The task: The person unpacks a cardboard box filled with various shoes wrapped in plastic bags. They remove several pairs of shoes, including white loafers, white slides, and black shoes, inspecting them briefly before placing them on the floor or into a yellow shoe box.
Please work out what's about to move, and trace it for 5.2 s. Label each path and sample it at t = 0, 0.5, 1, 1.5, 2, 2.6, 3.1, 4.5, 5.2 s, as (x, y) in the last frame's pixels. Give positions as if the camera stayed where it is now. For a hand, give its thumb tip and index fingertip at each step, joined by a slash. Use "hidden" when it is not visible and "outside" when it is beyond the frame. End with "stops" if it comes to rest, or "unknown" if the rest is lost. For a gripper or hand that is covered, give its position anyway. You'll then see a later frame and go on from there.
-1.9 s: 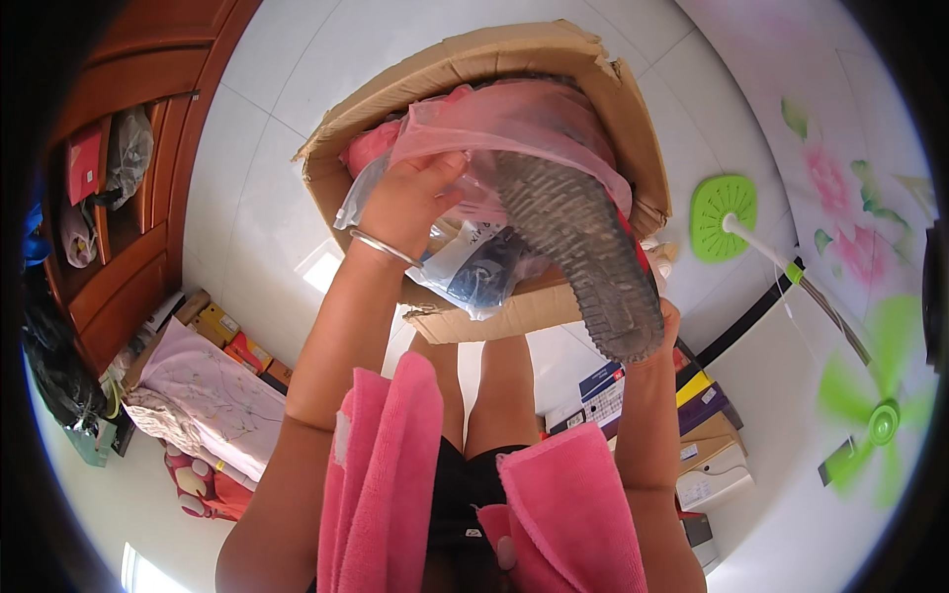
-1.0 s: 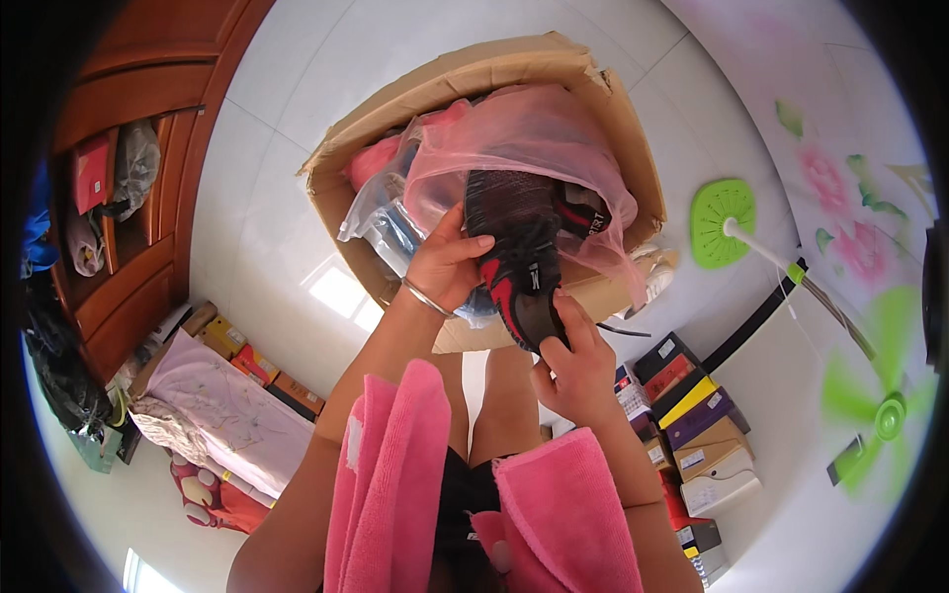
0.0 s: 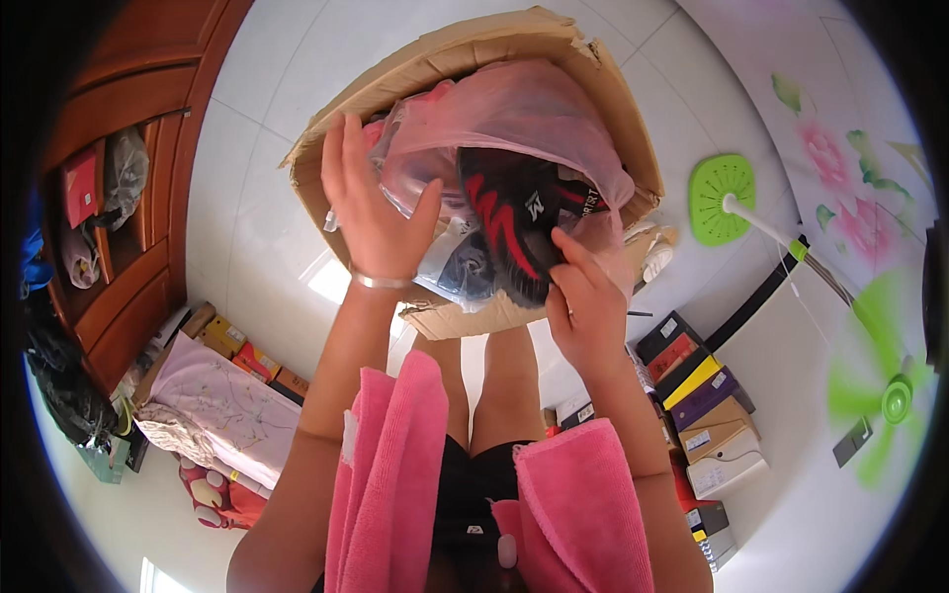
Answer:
black and red sneaker: (512, 219) (517, 172) hidden hidden hidden hidden hidden hidden hidden
translucent pink plastic bag: (512, 122) (523, 134) (511, 170) (519, 168) (559, 162) (551, 163) (559, 164) (557, 133) (567, 133)
left hand: (434, 180)/(352, 115) (450, 226)/(447, 210) (392, 278)/(388, 263) (436, 322)/(401, 328) (574, 313)/(596, 268) (574, 285)/(587, 280) (559, 261)/(562, 253) (586, 243)/(600, 221) (575, 237)/(578, 221)
right hand: (559, 287)/(558, 276) (542, 182)/(541, 169) (595, 231)/(591, 207) (635, 303)/(632, 289) (608, 299)/(607, 286) (596, 289)/(599, 274) (606, 270)/(604, 245) (594, 272)/(595, 254) (582, 211)/(571, 195)

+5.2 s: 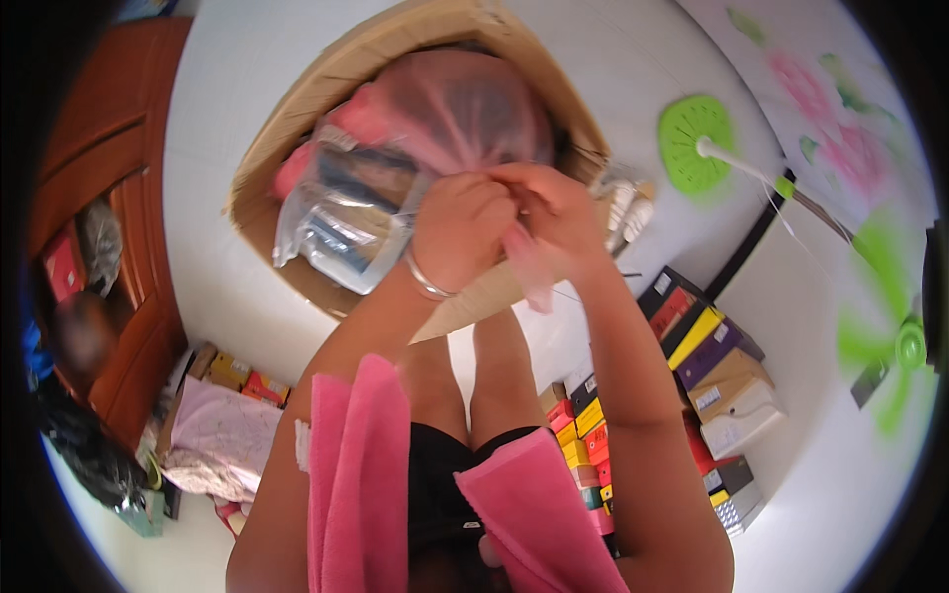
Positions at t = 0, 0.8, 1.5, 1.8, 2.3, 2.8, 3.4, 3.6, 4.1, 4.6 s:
translucent pink plastic bag: (467, 116) (444, 124) (547, 280) (610, 363) (593, 342) (588, 324) (582, 306) stops
blue flats in clear bag: (351, 211) (351, 211) (388, 219) (394, 224) (487, 381) (524, 330) (515, 315) stops
pale sandals in clear bag: hidden hidden hidden hidden (407, 227) (407, 227) (399, 192) (353, 209) (213, 251) (226, 252)
pink and white bag of shoes: (300, 163) (300, 163) (300, 163) (300, 163) (300, 163) (300, 163) (300, 163) (300, 163) (349, 181) (346, 182)
left hand: (507, 222)/(503, 206) (458, 253)/(441, 217) (332, 196)/(314, 188) (324, 246)/(325, 212) (434, 434)/(436, 375) (519, 348)/(496, 312) (350, 224)/(331, 166) (292, 242)/(275, 195) (220, 276)/(206, 260) (228, 278)/(212, 231)
right hand: (510, 193)/(494, 178) (493, 201)/(484, 191) (649, 406)/(649, 399) (655, 448)/(652, 439) (589, 371)/(586, 367) (587, 346)/(588, 342) (549, 291)/(552, 278) (462, 247)/(463, 232) (405, 223)/(419, 212) (409, 221)/(419, 213)

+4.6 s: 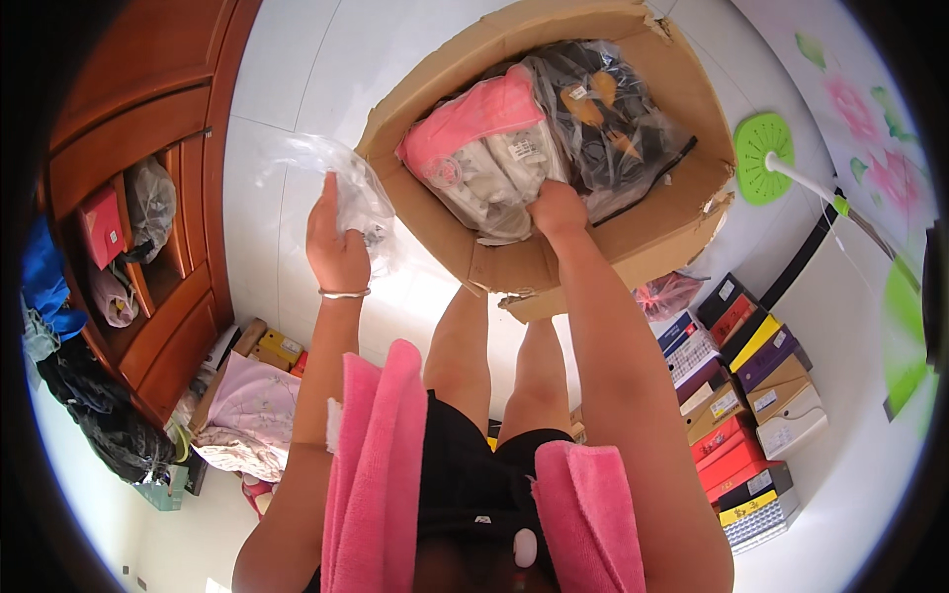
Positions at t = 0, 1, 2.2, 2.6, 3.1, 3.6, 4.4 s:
pink and white bag of shoes: (486, 153) (639, 224) (662, 266) (714, 341) (630, 318) (635, 296) hidden
left hand: (345, 235)/(334, 179) (401, 192)/(352, 177) (394, 186)/(349, 178) (398, 185)/(357, 178) (382, 181)/(352, 177) (389, 188)/(347, 182) (420, 184)/(372, 173)
right hand: (532, 203)/(541, 196) (675, 308)/(665, 262) (687, 339)/(676, 287) (692, 415)/(686, 366) (636, 342)/(633, 339) (660, 322)/(659, 316) (524, 183)/(533, 180)

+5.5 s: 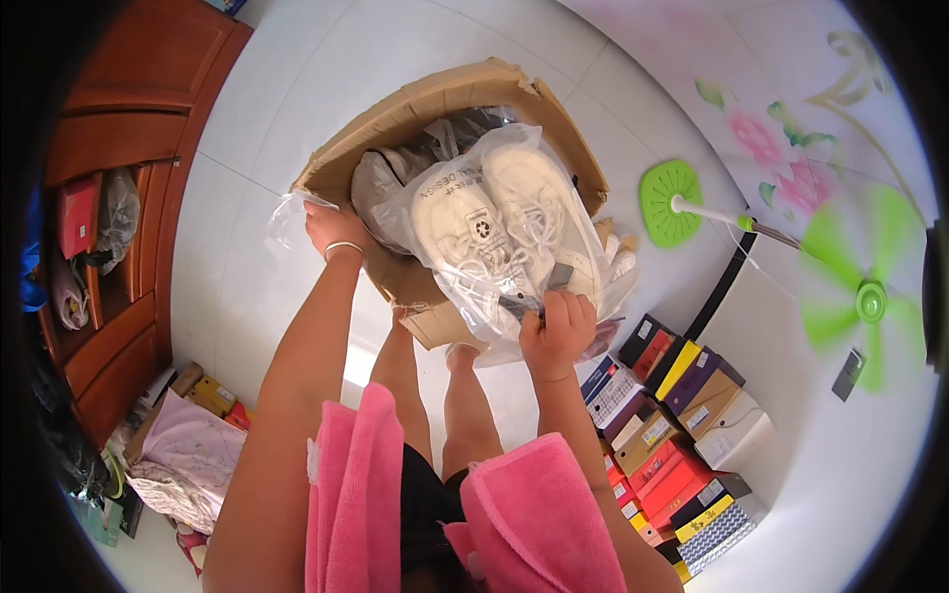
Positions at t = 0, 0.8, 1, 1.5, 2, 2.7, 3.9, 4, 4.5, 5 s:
white sneakers in clear bag: (504, 237) (508, 250) (511, 250) hidden hidden hidden hidden hidden (592, 283) (617, 239)
left hand: (339, 213)/(312, 206) (333, 209)/(312, 207) (335, 208)/(313, 204) (335, 208)/(314, 208) (334, 209)/(314, 207) (331, 209)/(311, 206) (319, 213)/(303, 208) (321, 212)/(304, 208) (302, 213)/(294, 218) (332, 216)/(311, 210)

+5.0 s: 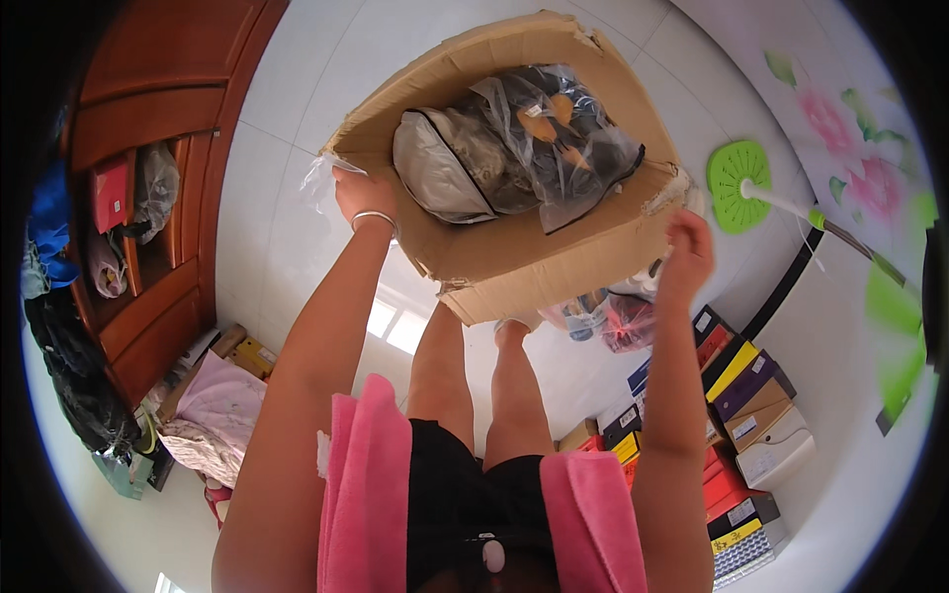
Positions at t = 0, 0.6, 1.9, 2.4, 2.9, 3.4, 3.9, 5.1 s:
black and tan sandals in clear bag: (566, 138) (569, 125) (604, 308) (576, 316) stops
black shoes in clear bag: hidden hidden (546, 130) (546, 130) (551, 132) (567, 130) (554, 132) (532, 140)
left hand: (369, 179)/(347, 174) (387, 179)/(347, 171) (342, 172)/(334, 175) (358, 176)/(338, 173) (373, 176)/(352, 173) (396, 169)/(371, 165) (383, 173)/(358, 171) (379, 170)/(353, 166)
right hand: (677, 227)/(678, 210) (583, 178)/(593, 143) (603, 336)/(609, 318) (609, 219)/(614, 197) (573, 193)/(575, 193) (627, 164)/(627, 171) (627, 157)/(619, 153) (525, 196)/(547, 179)

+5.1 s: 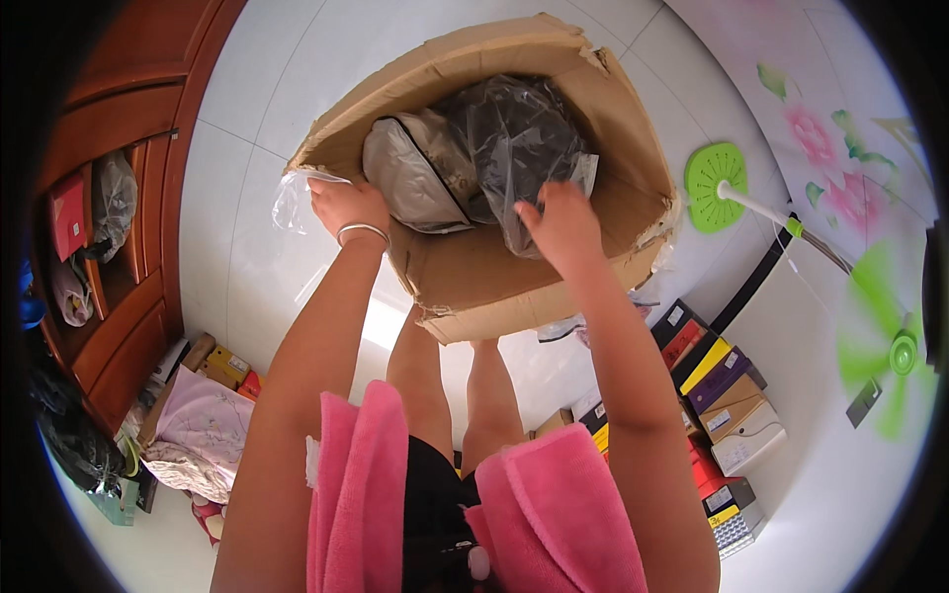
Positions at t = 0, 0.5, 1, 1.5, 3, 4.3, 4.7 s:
black shoes in clear bag: (519, 151) (519, 140) (531, 137) (558, 177) (503, 228) (533, 228) (494, 234)
left hand: (353, 185)/(325, 181) (353, 186)/(323, 183) (361, 183)/(332, 180) (349, 190)/(304, 185) (437, 245)/(414, 212) (429, 303)/(434, 297) (383, 300)/(382, 293)
right hand: (513, 214)/(534, 194) (517, 204)/(534, 163) (552, 188)/(562, 176) (596, 185)/(590, 175) (589, 272)/(584, 236) (463, 314)/(463, 298) (596, 246)/(598, 233)

